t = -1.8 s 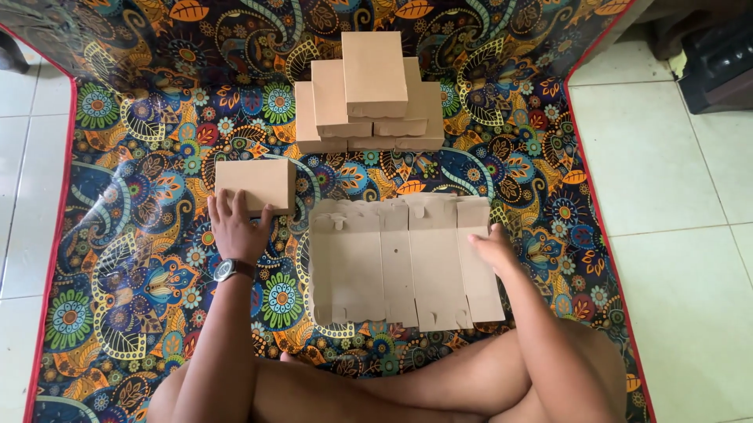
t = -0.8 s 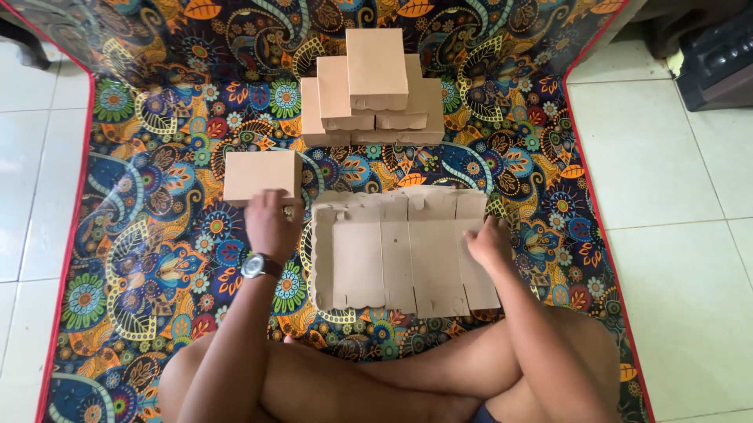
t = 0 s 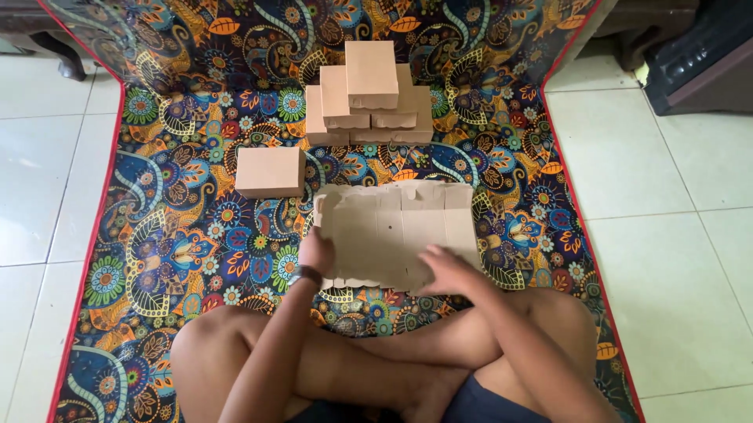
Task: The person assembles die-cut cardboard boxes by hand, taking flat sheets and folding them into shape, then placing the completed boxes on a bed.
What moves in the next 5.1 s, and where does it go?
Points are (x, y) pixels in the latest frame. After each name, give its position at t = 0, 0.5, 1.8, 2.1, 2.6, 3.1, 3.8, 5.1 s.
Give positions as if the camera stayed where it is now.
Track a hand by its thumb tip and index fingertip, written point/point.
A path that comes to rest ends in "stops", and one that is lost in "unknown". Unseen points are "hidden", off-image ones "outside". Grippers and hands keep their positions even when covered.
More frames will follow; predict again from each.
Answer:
die-cut brown cardboard box sheet: (394, 233) (395, 221) (392, 238) (389, 256) (428, 203) (394, 218) (388, 216) (381, 213)
left hand: (330, 246)/(323, 237) (317, 217)/(338, 218) (395, 293)/(393, 266) (392, 292)/(391, 268) (393, 258)/(394, 246) (354, 247)/(354, 241) (378, 257)/(372, 246) (376, 275)/(393, 258)
right hand: (418, 290)/(419, 254) (418, 253)/(419, 248) (426, 271)/(427, 272) (428, 285)/(429, 281) (425, 256)/(427, 257) (428, 254)/(445, 237) (413, 274)/(413, 252) (419, 258)/(415, 246)

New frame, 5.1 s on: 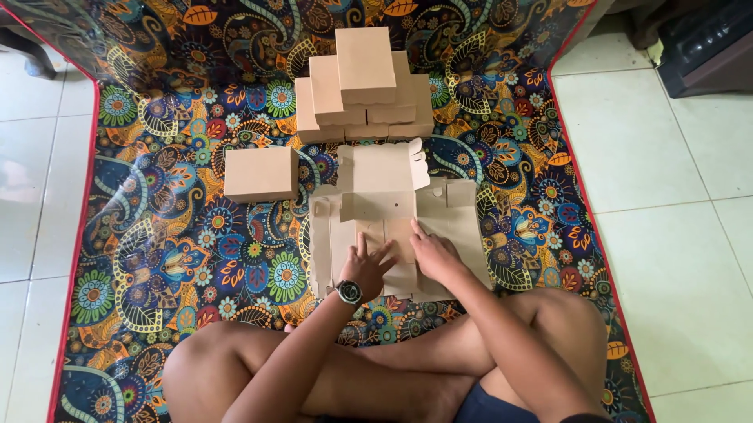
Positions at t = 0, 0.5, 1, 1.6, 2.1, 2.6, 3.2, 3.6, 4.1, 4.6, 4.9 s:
left hand: (377, 276)/(394, 257) (379, 278)/(395, 256) (397, 279)/(396, 256) (398, 281)/(395, 253) (366, 268)/(376, 235) (372, 282)/(370, 238) (374, 281)/(364, 236) (367, 307)/(361, 272) (374, 324)/(368, 300) (366, 255)/(358, 238) (368, 247)/(356, 248)
right hand: (422, 257)/(417, 245) (438, 285)/(425, 279) (422, 288)/(412, 277) (407, 300)/(408, 296) (377, 292)/(393, 247) (384, 289)/(386, 256) (385, 283)/(380, 256) (384, 282)/(381, 254) (383, 282)/(380, 254) (416, 247)/(426, 237) (422, 253)/(427, 239)

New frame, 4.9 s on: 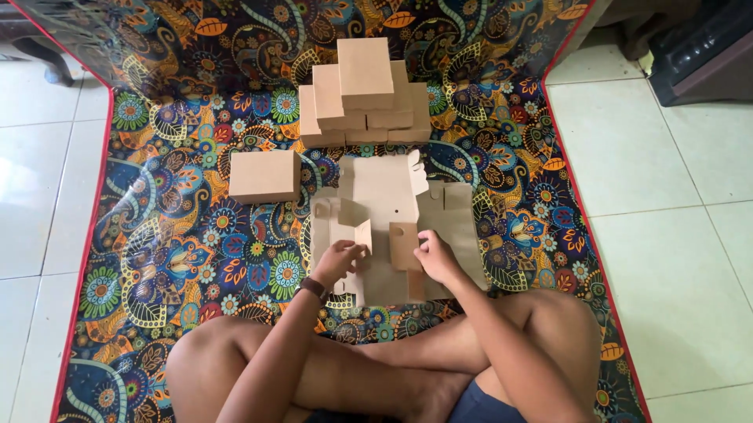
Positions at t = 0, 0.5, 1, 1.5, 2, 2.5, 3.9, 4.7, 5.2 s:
die-cut brown cardboard box sheet: (382, 220) (385, 246) (383, 246) (384, 248) (383, 250) (383, 254) (388, 297) stops
left hand: (363, 247)/(352, 248) (355, 268)/(336, 250) (356, 268)/(364, 243) (355, 270)/(363, 245) (359, 272)/(358, 256) (360, 271)/(355, 262) (359, 260)/(370, 251) (361, 270)/(365, 259) (363, 276)/(360, 269)
right hand: (416, 252)/(421, 239) (425, 259)/(429, 240) (417, 264)/(403, 245) (414, 263)/(407, 247) (410, 261)/(407, 258) (407, 268)/(406, 257) (416, 264)/(407, 240) (417, 271)/(407, 249) (414, 274)/(414, 282)

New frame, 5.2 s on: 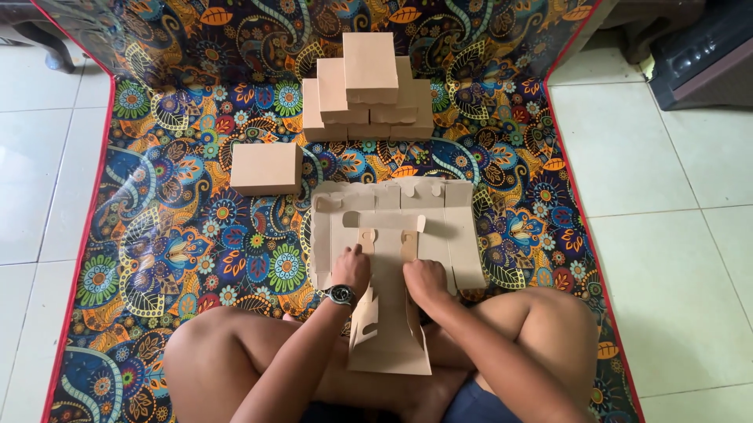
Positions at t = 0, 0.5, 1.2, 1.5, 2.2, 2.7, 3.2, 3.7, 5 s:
die-cut brown cardboard box sheet: (389, 291) (392, 298) (393, 295) (393, 293) (393, 295) (393, 293) (392, 294) (392, 294) (392, 249)
left hand: (365, 272)/(362, 265) (363, 264)/(342, 236) (367, 264)/(364, 229) (367, 257)/(363, 231) (369, 239)/(354, 222) (350, 237)/(359, 228) (355, 251)/(362, 244) (368, 253)/(371, 248) (384, 232)/(375, 220)
right hand: (416, 273)/(416, 280) (416, 268)/(429, 228) (414, 265)/(412, 224) (397, 254)/(412, 225) (408, 234)/(417, 222) (430, 236)/(421, 226) (417, 246)/(412, 243) (400, 257)/(393, 256) (443, 218)/(442, 210)

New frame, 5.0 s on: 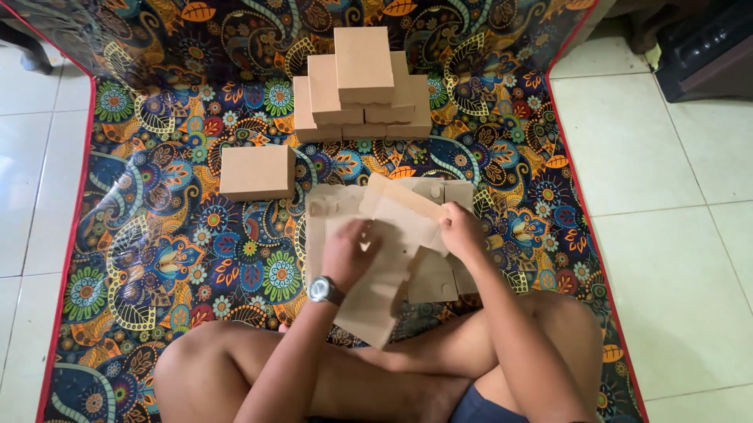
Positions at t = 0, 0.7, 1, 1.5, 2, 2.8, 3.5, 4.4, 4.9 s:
die-cut brown cardboard box sheet: (389, 253) (374, 256) (371, 263) (371, 265) (378, 265) (385, 272) (377, 269) (405, 247) (392, 225)
left hand: (380, 237)/(371, 224) (396, 289)/(375, 232) (394, 290)/(379, 238) (375, 254)/(365, 257) (364, 262)/(351, 250) (368, 261)/(356, 248) (378, 237)/(380, 228) (326, 272)/(326, 263) (331, 275)/(332, 275)
right hand: (442, 220)/(441, 211) (431, 246)/(433, 243) (396, 280)/(399, 274) (387, 251)/(389, 262) (400, 261)/(381, 233) (419, 278)/(398, 250) (391, 304)/(408, 246) (467, 223)/(486, 214) (387, 302)/(393, 270)

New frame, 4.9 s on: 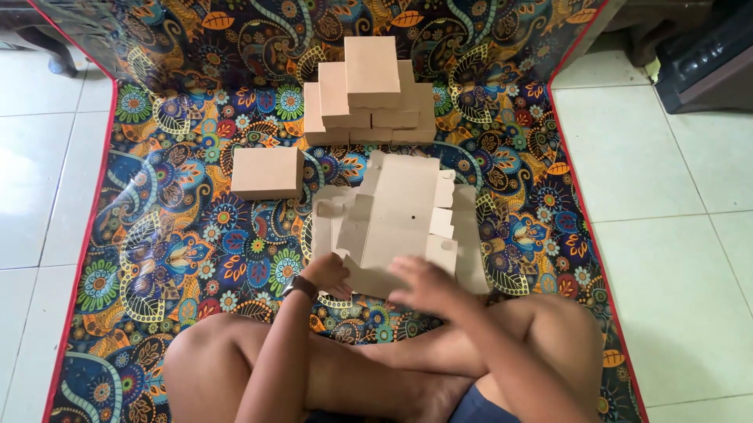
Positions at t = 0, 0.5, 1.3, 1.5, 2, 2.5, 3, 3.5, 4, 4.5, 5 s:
die-cut brown cardboard box sheet: (398, 226) (395, 219) (398, 225) (396, 225) (394, 222) (391, 216) (393, 230) (396, 237) (395, 241) (393, 242) (406, 226)
left hand: (337, 272)/(338, 272) (359, 261)/(344, 246) (368, 268)/(379, 244) (368, 269)/(377, 246) (381, 271)/(375, 237) (374, 279)/(371, 237) (369, 259)/(364, 261) (378, 254)/(386, 215) (387, 271)/(386, 234) (385, 272)/(386, 236) (325, 205)/(321, 198)
right hand: (391, 295)/(398, 266) (413, 296)/(410, 282) (408, 273)/(402, 243) (407, 280)/(398, 248) (408, 274)/(399, 262) (401, 274)/(396, 247) (398, 257)/(404, 256) (406, 233)/(410, 232) (396, 272)/(403, 229) (400, 277)/(400, 228) (448, 230)/(444, 230)

